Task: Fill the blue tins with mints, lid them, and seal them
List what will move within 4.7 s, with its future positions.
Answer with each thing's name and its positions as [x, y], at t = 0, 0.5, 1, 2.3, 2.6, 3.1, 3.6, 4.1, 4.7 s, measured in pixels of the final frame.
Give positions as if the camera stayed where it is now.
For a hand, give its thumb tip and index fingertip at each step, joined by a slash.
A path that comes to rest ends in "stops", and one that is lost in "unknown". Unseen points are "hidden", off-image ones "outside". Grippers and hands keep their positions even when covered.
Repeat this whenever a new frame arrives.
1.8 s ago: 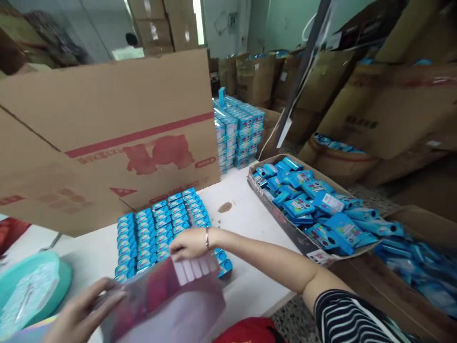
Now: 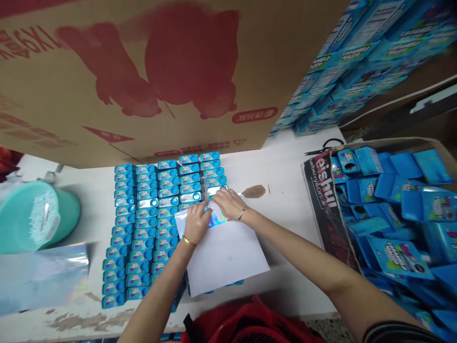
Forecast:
white-backed sheet of seal stickers: [223, 250] [220, 247] [220, 247] [220, 247] [221, 263] [228, 268] [228, 271] [233, 255] [230, 255]
foil seal sticker: hidden [206, 190] [213, 157] [208, 156] stops
foil seal sticker: hidden hidden hidden hidden hidden hidden hidden [210, 188] [182, 187]
left hand: [209, 213]/[213, 212] [195, 190]/[191, 194] [207, 154]/[203, 159] [204, 155]/[199, 149] [209, 167]/[209, 166] [209, 218]/[211, 221] [215, 217]/[219, 213] [208, 211]/[211, 194] [200, 212]/[185, 192]
right hand: [216, 202]/[215, 204] [221, 188]/[215, 187] [222, 152]/[225, 158] [224, 157]/[219, 157] [231, 209]/[230, 212] [222, 218]/[217, 213] [223, 205]/[222, 211] [222, 206]/[221, 211] [218, 209]/[215, 207]

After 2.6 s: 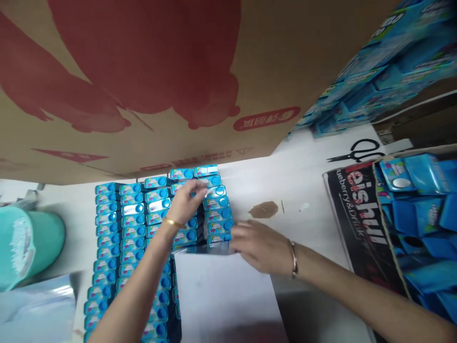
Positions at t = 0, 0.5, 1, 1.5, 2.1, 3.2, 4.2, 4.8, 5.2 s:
white-backed sheet of seal stickers: [227, 295] [236, 303] [236, 311] [242, 293] [238, 300] [232, 280] stops
foil seal sticker: hidden hidden hidden hidden [202, 258] [212, 179] stops
foil seal sticker: hidden hidden hidden [209, 216] [168, 231] [188, 159] [217, 189] stops
left hand: [207, 189]/[207, 188] [209, 260]/[212, 262] [217, 258]/[222, 250] [207, 250]/[211, 227] [194, 268]/[171, 241] [203, 181]/[185, 165] [209, 189]/[205, 193] [210, 190]/[205, 190] [209, 191]/[198, 185]
right hand: [239, 251]/[236, 256] [226, 261]/[220, 251] [227, 238]/[226, 245] [226, 241]/[225, 245] [221, 246]/[217, 239] [225, 176]/[223, 181] [228, 183]/[229, 193] [228, 188]/[228, 191] [232, 200]/[223, 193]

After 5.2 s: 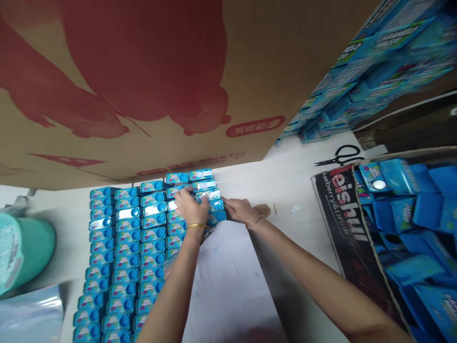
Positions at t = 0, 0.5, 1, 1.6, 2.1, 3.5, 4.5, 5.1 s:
white-backed sheet of seal stickers: [227, 286] [229, 336] outside outside outside [238, 308] stops
foil seal sticker: hidden hidden hidden hidden hidden [221, 216] hidden [214, 205]
foil seal sticker: hidden hidden hidden hidden [204, 254] [197, 198] [217, 205] [219, 215]
left hand: [205, 195]/[194, 190] [184, 286]/[181, 271] [193, 284]/[199, 275] [190, 299]/[190, 279] [198, 301]/[204, 279] [212, 218]/[194, 200] [209, 207]/[206, 210] [209, 207]/[200, 204]
right hand: [227, 204]/[219, 197] [246, 305]/[240, 294] [208, 273]/[209, 277] [217, 259]/[217, 264] [218, 258]/[217, 262] [232, 214]/[231, 220] [227, 201]/[229, 210] [229, 205]/[225, 202]

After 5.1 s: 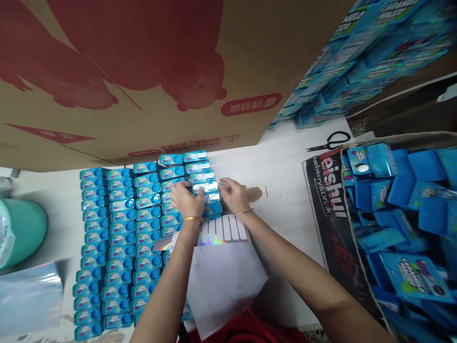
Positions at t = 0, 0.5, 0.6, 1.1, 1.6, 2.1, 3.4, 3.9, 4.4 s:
white-backed sheet of seal stickers: [223, 272] [207, 295] [207, 295] [221, 329] outside outside [292, 256] stops
foil seal sticker: hidden hidden hidden hidden hidden hidden [194, 190] [192, 198] [217, 222]
left hand: [201, 189]/[192, 186] [184, 212]/[184, 205] [176, 237]/[175, 226] [174, 275]/[178, 272] [187, 314]/[189, 309] [212, 261]/[213, 243] [209, 211]/[193, 194] [210, 207]/[192, 198] [210, 225]/[203, 226]
right hand: [221, 187]/[217, 184] [211, 226]/[214, 206] [214, 248]/[215, 219] [185, 270]/[186, 267] [207, 250]/[208, 256] [227, 245]/[228, 250] [228, 204]/[227, 209] [227, 219]/[221, 206] [240, 212]/[226, 219]

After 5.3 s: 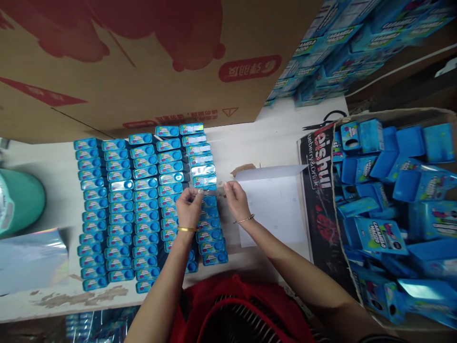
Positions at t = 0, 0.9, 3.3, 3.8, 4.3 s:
holographic foil sheet: [33, 262] [33, 262] [33, 262] [33, 262] [16, 295]
white-backed sheet of seal stickers: [271, 205] [271, 205] hidden outside outside

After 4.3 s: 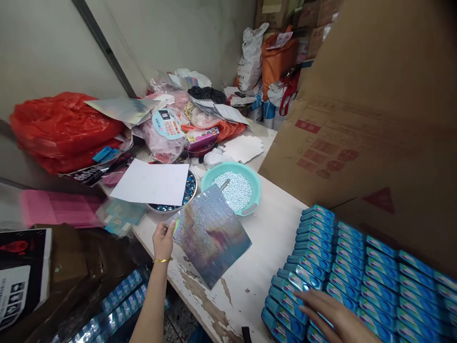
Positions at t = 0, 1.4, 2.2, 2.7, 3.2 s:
holographic foil sheet: [211, 234] [257, 287] [234, 227] [242, 222] [265, 237]
left hand: [176, 221]/[172, 226] [240, 275]/[235, 267] [221, 204]/[212, 198] [246, 191]/[241, 192] [295, 225]/[312, 212]
right hand: [302, 307]/[289, 291] [338, 243]/[355, 257] unknown

